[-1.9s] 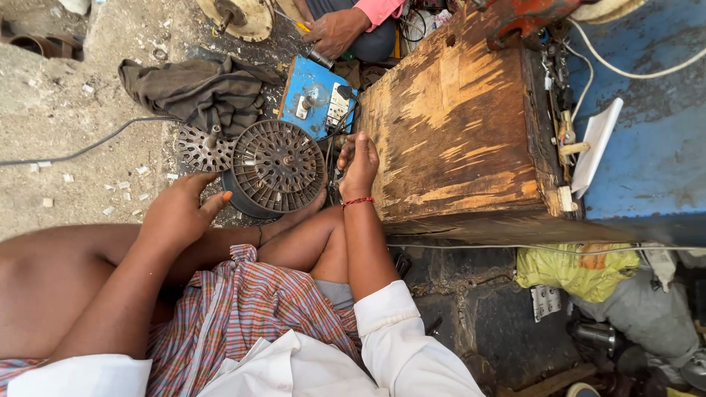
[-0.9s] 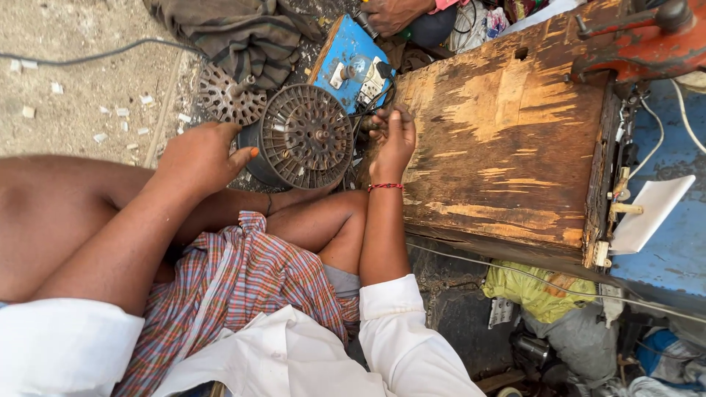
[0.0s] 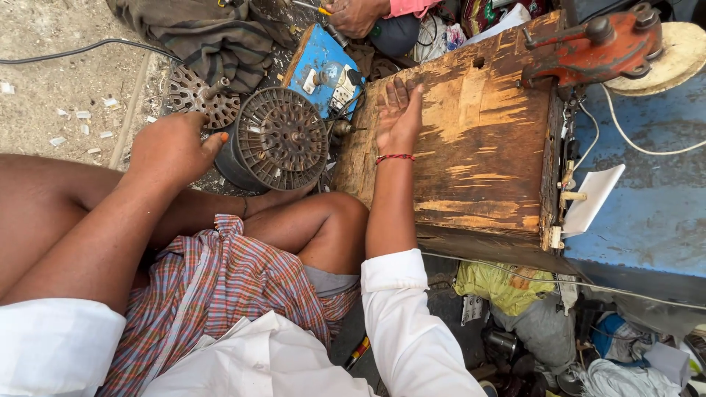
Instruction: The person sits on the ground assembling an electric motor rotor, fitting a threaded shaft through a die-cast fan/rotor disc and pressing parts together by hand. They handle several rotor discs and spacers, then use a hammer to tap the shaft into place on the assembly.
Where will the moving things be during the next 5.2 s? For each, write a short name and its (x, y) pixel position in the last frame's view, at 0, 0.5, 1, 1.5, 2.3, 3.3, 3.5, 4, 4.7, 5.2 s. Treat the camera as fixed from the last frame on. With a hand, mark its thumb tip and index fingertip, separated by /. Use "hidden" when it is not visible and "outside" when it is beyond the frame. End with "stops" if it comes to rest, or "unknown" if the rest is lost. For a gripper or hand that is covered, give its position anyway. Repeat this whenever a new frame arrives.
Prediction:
left hand: (226, 138)/(202, 131) (225, 138)/(202, 130) (228, 140)/(204, 131) (220, 141)/(202, 127) (209, 151)/(197, 121) (225, 157)/(208, 122) (227, 158)/(210, 123) (196, 134)/(183, 118) (179, 142)/(168, 135) (188, 166)/(183, 158)
right hand: (423, 90)/(409, 82) (383, 114)/(357, 132) (388, 117)/(358, 128) (414, 100)/(394, 90) (366, 103)/(362, 97) (366, 108)/(365, 102) (367, 107)/(366, 101) (353, 102)/(352, 95) (348, 98)/(343, 93) (343, 92)/(337, 88)

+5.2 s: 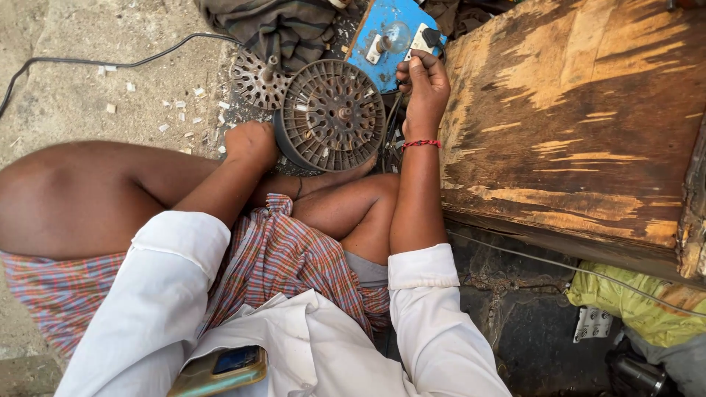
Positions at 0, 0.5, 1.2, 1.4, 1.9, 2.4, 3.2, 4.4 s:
small reddish sandpaper scrap: (270, 136) (273, 131) (300, 139) (300, 147) hidden hidden hidden hidden
left hand: (269, 146)/(267, 138) (253, 124)/(251, 122) (287, 137)/(285, 137) (292, 143)/(289, 145) (316, 151)/(325, 122) (312, 156)/(328, 124) (310, 153)/(321, 127) (315, 158)/(325, 132)
right hand: (417, 59)/(412, 55) (384, 64)/(377, 58) (309, 138)/(303, 138) (308, 142)/(305, 141) (353, 128)/(351, 121) (354, 135)/(347, 132) (451, 73)/(448, 70) (408, 112)/(407, 113)

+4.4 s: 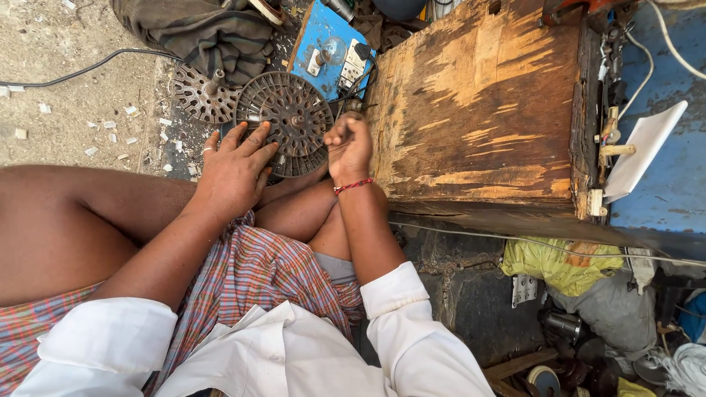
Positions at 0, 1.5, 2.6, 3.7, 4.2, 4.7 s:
hammer with wooden handle: hidden (387, 25) (325, 178) (341, 150) (326, 131) (336, 128)
large slotted metal motor disc with shaft: (284, 122) (284, 122) (284, 122) (278, 122) (266, 118) (267, 117)
left hand: (266, 169)/(274, 144) (217, 136)/(208, 137) (296, 182)/(294, 187) (284, 162)/(296, 91) (288, 154)/(268, 83) (290, 152)/(270, 81)
right hand: (351, 119)/(350, 120) (385, 72)/(395, 68) (342, 206)/(357, 187) (345, 163)/(353, 159) (332, 144)/(340, 145) (338, 139)/(346, 138)

